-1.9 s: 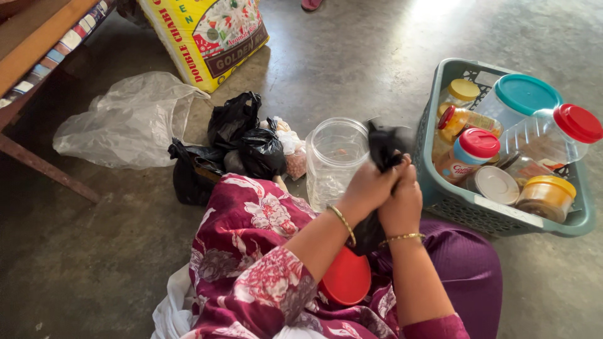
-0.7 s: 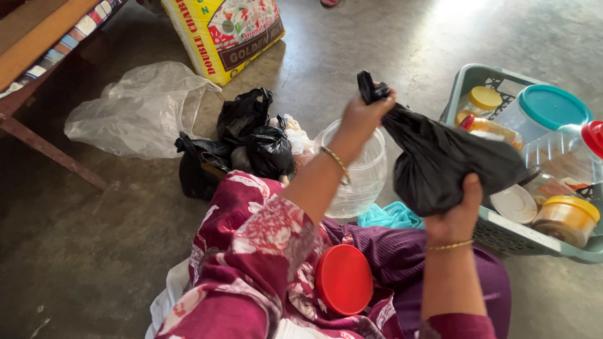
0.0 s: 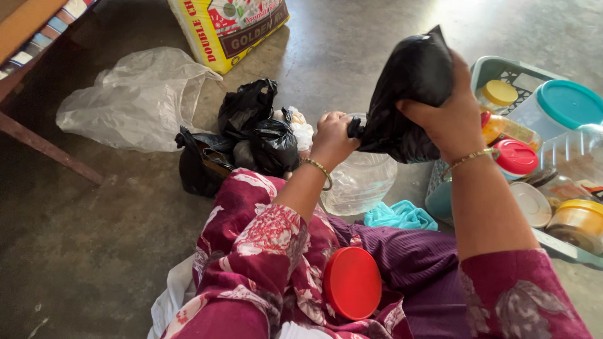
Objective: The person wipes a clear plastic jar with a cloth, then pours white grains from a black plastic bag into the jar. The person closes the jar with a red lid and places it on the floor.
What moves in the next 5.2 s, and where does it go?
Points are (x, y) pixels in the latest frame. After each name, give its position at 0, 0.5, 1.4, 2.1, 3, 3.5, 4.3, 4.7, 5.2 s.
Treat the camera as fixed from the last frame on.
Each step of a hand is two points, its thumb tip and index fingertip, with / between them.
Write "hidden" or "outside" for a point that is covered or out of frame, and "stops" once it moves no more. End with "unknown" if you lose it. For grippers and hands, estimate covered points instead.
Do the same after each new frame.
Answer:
black plastic grain bag: (407, 99) (394, 105) (386, 116) (368, 131) (381, 134) (383, 128) (377, 131) (379, 109) (381, 109)
left hand: (357, 142)/(355, 124) (362, 149)/(355, 126) (371, 129)/(346, 91) (354, 109)/(354, 113) (349, 101)/(346, 90) (348, 90)/(345, 76) (338, 90)/(334, 76) (331, 68)/(326, 54) (356, 80)/(346, 57)
right hand: (405, 106)/(446, 51) (405, 103)/(428, 61) (389, 119)/(401, 73) (363, 146)/(378, 100) (430, 145)/(428, 149) (430, 108)/(433, 115) (432, 120)/(430, 117) (449, 67)/(454, 67) (446, 61)/(449, 66)

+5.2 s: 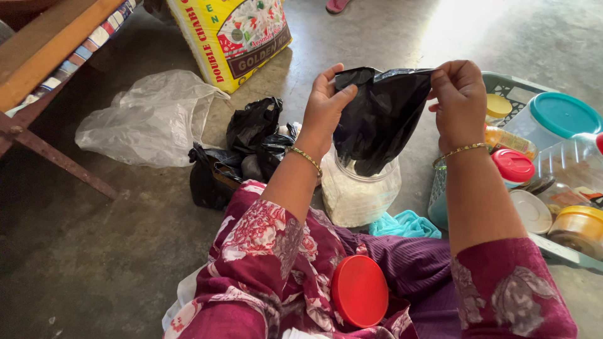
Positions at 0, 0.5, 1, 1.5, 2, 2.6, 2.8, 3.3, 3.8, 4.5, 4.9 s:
black plastic grain bag: (377, 116) (370, 120) (369, 113) (364, 118) (356, 111) (320, 130) (324, 129) (330, 128) (338, 127) (343, 134) (345, 135)
left hand: (352, 90)/(343, 68) (341, 94)/(335, 69) (333, 96)/(329, 75) (324, 99)/(315, 80) (357, 133)/(301, 98) (309, 134)/(302, 131) (307, 132)/(300, 129) (313, 132)/(303, 128) (333, 139)/(310, 111) (341, 142)/(331, 146) (349, 147)/(339, 151)
right hand: (437, 70)/(440, 74) (429, 78)/(434, 79) (408, 112)/(417, 109) (413, 116)/(420, 113) (395, 111)/(395, 109) (399, 124)/(395, 115) (390, 152)/(392, 146) (366, 159)/(364, 155) (377, 135)/(373, 131) (380, 156)/(382, 149) (392, 138)/(396, 138)

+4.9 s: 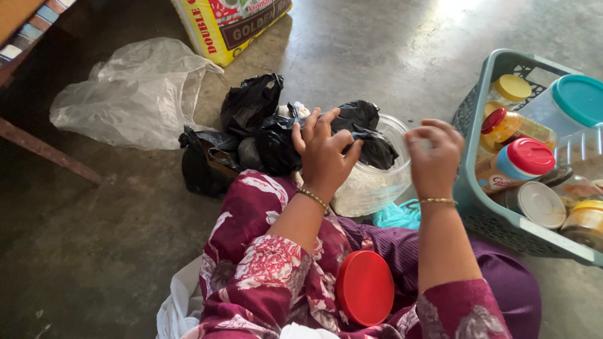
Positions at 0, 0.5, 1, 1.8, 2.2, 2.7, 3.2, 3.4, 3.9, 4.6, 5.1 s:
black plastic grain bag: (356, 129) (354, 127) (335, 126) (332, 123) (336, 119) (334, 115) (334, 116) (337, 116) (338, 114) (361, 119) (359, 113)
left hand: (360, 143)/(348, 147) (356, 139)/(346, 139) (397, 171)/(393, 149) (402, 145)/(392, 147) (393, 117)/(384, 140) (400, 137)/(384, 124) (390, 139)/(379, 136) (388, 140)/(384, 135) (393, 147)/(389, 138) (371, 124)/(372, 116) (381, 137)/(370, 97)
right hand: (407, 134)/(411, 133) (389, 159)/(394, 157) (404, 138)/(409, 145) (409, 132)/(405, 130) (396, 146)/(400, 141) (401, 140)/(410, 134) (399, 141)/(413, 136) (405, 139)/(413, 136) (409, 147)/(410, 144) (427, 143)/(430, 140) (408, 125)/(409, 121)

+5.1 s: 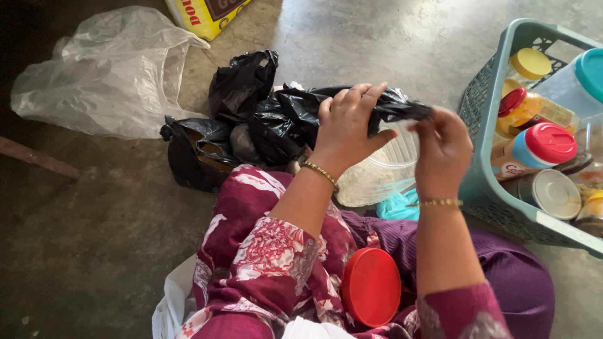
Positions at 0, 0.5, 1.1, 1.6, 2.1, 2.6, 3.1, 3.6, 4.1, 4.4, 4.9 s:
black plastic grain bag: (367, 105) (372, 101) (374, 105) (385, 114) (374, 107) (370, 104) (362, 103) (364, 97) (367, 99) (370, 100) (368, 94)
left hand: (392, 133)/(380, 87) (360, 101)/(352, 101) (356, 99)/(348, 99) (392, 120)/(398, 89) (399, 144)/(407, 125) (390, 126)/(388, 116) (393, 150)/(393, 134) (396, 151)/(391, 133) (406, 158)/(396, 140) (390, 122)/(389, 93) (387, 127)/(390, 122)
right hand: (423, 119)/(424, 115) (402, 116)/(428, 99) (386, 155)/(393, 148) (419, 139)/(424, 123) (421, 140)/(437, 133) (418, 142)/(411, 128) (424, 135)/(422, 135) (416, 138)/(426, 136) (418, 137)/(428, 138) (414, 147)/(415, 144) (419, 147)/(421, 151)

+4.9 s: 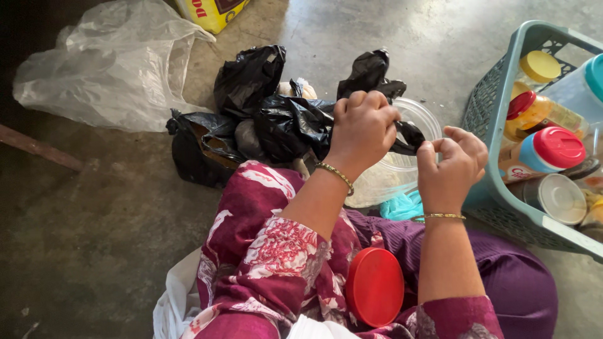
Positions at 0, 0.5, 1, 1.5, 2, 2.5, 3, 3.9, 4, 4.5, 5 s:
black plastic grain bag: (375, 92) (372, 97) (372, 93) (369, 116) (297, 77) (421, 91) (471, 213) (464, 271) (456, 275) (446, 240) (473, 273)
left hand: (394, 126)/(397, 121) (408, 141)/(395, 127) (408, 131)/(399, 89) (341, 119)/(343, 105) (266, 73)/(294, 56) (352, 90)/(366, 71) (401, 202)/(412, 187) (465, 292)/(456, 212) (464, 254)/(455, 218) (427, 202)/(425, 179) (454, 242)/(454, 228)
right hand: (425, 146)/(427, 151) (422, 148)/(426, 151) (425, 147)/(429, 152) (447, 145)/(447, 139) (393, 157)/(434, 122) (408, 158)/(415, 147) (447, 245)/(455, 222) (486, 260)/(507, 236) (489, 264)/(511, 227) (479, 254)/(495, 212) (515, 318)/(500, 277)

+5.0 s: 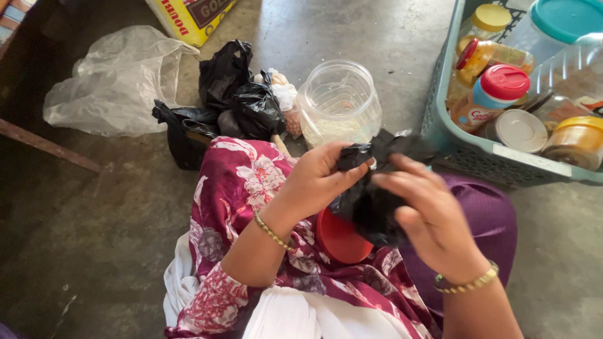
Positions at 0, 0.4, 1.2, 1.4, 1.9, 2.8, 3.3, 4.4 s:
black plastic grain bag: (375, 188) (397, 215) (373, 209) (381, 204) (369, 205) (358, 202) (355, 204) (370, 191)
left hand: (363, 169)/(367, 160) (357, 206)/(362, 172) (329, 202)/(324, 192) (358, 203)/(359, 193) (339, 212)/(347, 197) (357, 181)/(354, 174) (359, 177)/(359, 164) (360, 175)/(352, 169)
right hand: (395, 211)/(389, 185) (385, 244)/(380, 213) (419, 227)/(412, 208) (403, 222)/(391, 190) (389, 216)/(379, 189) (366, 217)/(366, 216) (365, 191)/(376, 179) (360, 198)/(363, 178)

